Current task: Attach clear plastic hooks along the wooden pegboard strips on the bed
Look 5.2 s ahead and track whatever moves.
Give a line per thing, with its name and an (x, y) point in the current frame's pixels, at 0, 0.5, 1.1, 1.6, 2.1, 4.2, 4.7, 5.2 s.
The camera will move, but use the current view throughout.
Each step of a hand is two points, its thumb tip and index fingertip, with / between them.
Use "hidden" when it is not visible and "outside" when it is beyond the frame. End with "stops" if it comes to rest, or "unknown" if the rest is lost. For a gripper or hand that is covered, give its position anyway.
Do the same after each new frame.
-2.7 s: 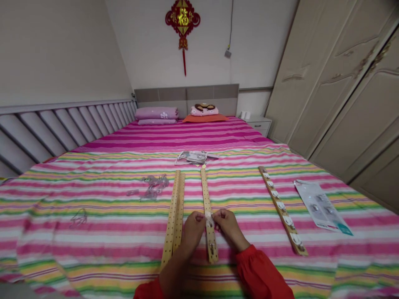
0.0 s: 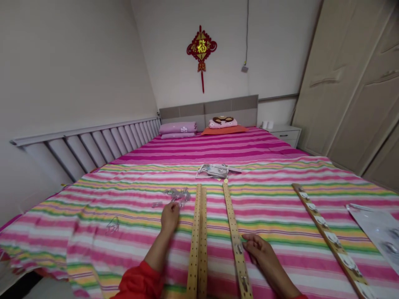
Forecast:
clear plastic adhesive hook: hidden hidden (189, 208) (223, 236) (236, 248) (234, 222) stops
left hand: (178, 205)/(180, 205) (179, 201)/(180, 203) (185, 207)/(184, 207) (220, 237)/(222, 232) (231, 240)/(227, 232) (231, 218)/(230, 218) (229, 221)/(229, 220) (229, 221)/(227, 219)
right hand: (242, 240)/(243, 238) (242, 239)/(243, 238) (244, 238)/(243, 236) (241, 240)/(239, 236) (246, 240)/(242, 251) (236, 218)/(241, 224) (235, 219)/(240, 225) (236, 221)/(240, 225)

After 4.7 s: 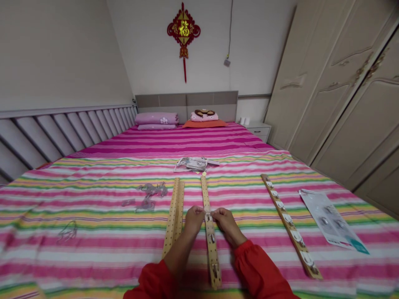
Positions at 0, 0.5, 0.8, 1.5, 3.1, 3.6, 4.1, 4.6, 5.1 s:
clear plastic adhesive hook: hidden hidden hidden hidden hidden (160, 196) (177, 215) (193, 230) (200, 227)
right hand: (210, 211)/(215, 216) (211, 213)/(215, 217) (210, 212)/(215, 217) (211, 213)/(215, 217) (212, 209)/(215, 218) (212, 210)/(215, 218) (214, 209)/(217, 218) (208, 215)/(204, 232) (200, 227)/(204, 236)

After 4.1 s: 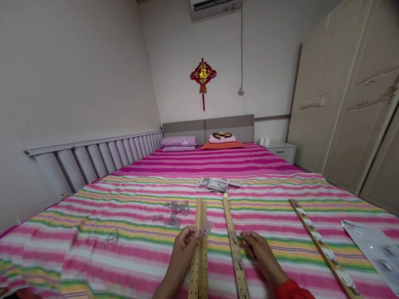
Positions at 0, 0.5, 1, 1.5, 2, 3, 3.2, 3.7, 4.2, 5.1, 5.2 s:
clear plastic adhesive hook: (206, 230) (222, 245) (228, 245) (234, 236) (235, 228) (231, 224) stops
left hand: (200, 231)/(199, 236) (212, 249)/(219, 248) (224, 249)/(227, 251) (234, 252)/(236, 253) (232, 224)/(231, 226) (227, 223)/(226, 224) (227, 223)/(226, 224) (228, 226)/(225, 223) (229, 227)/(230, 219) unknown
right hand: (240, 231)/(244, 241) (236, 232)/(232, 250) (228, 244)/(232, 256) (236, 242)/(242, 252) (238, 227)/(244, 233) (232, 221)/(237, 226) (233, 221)/(238, 227) (233, 223)/(237, 227) (232, 223)/(231, 216) stops

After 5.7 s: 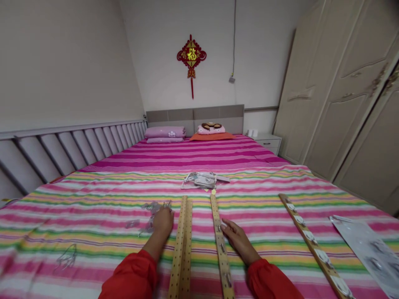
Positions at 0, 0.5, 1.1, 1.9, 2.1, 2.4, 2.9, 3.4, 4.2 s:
clear plastic adhesive hook: hidden (171, 206) (208, 217) (220, 226) (224, 227) (219, 228) (219, 230) (218, 214) (217, 213)
left hand: (172, 211)/(171, 214) (172, 207)/(173, 208) (208, 218)/(205, 215) (216, 229)/(216, 229) (219, 230)/(218, 229) (210, 222)/(210, 225) (216, 225)/(214, 228) (216, 210)/(214, 211) (212, 211)/(212, 212)
right hand: (223, 225)/(220, 218) (223, 225)/(220, 219) (227, 222)/(226, 223) (227, 224)/(228, 228) (230, 223)/(230, 230) (229, 225)/(230, 233) (227, 220)/(227, 225) (222, 211)/(223, 214) (219, 209)/(220, 211)

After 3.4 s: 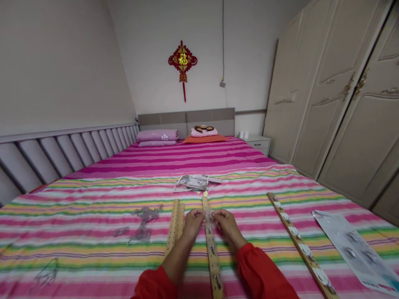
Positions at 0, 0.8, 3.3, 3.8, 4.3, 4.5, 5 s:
wooden pegboard strip: (212, 252) (212, 252) (212, 252) (213, 265) (214, 286) stops
clear plastic adhesive hook: (213, 250) (213, 250) (213, 250) (216, 277) outside stops
clear plastic adhesive hook: (211, 230) (211, 230) (211, 230) (212, 249) (215, 274) stops
clear plastic adhesive hook: (208, 216) (208, 215) (207, 217) (208, 231) (211, 248) stops
right hand: (212, 213)/(214, 216) (210, 211)/(211, 213) (209, 214)/(207, 219) (211, 227)/(213, 237) (213, 245)/(214, 257) (214, 243)/(217, 256) (217, 240)/(218, 254)

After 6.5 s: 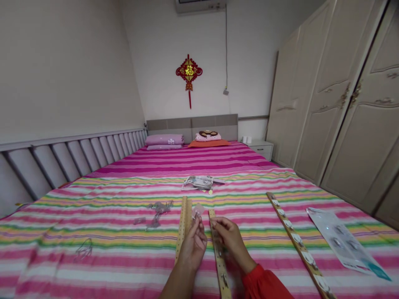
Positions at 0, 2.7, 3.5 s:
clear plastic adhesive hook: (198, 212) (214, 217) (213, 219)
left hand: (199, 220)/(196, 215) (213, 214)/(208, 217) (213, 215)/(208, 216)

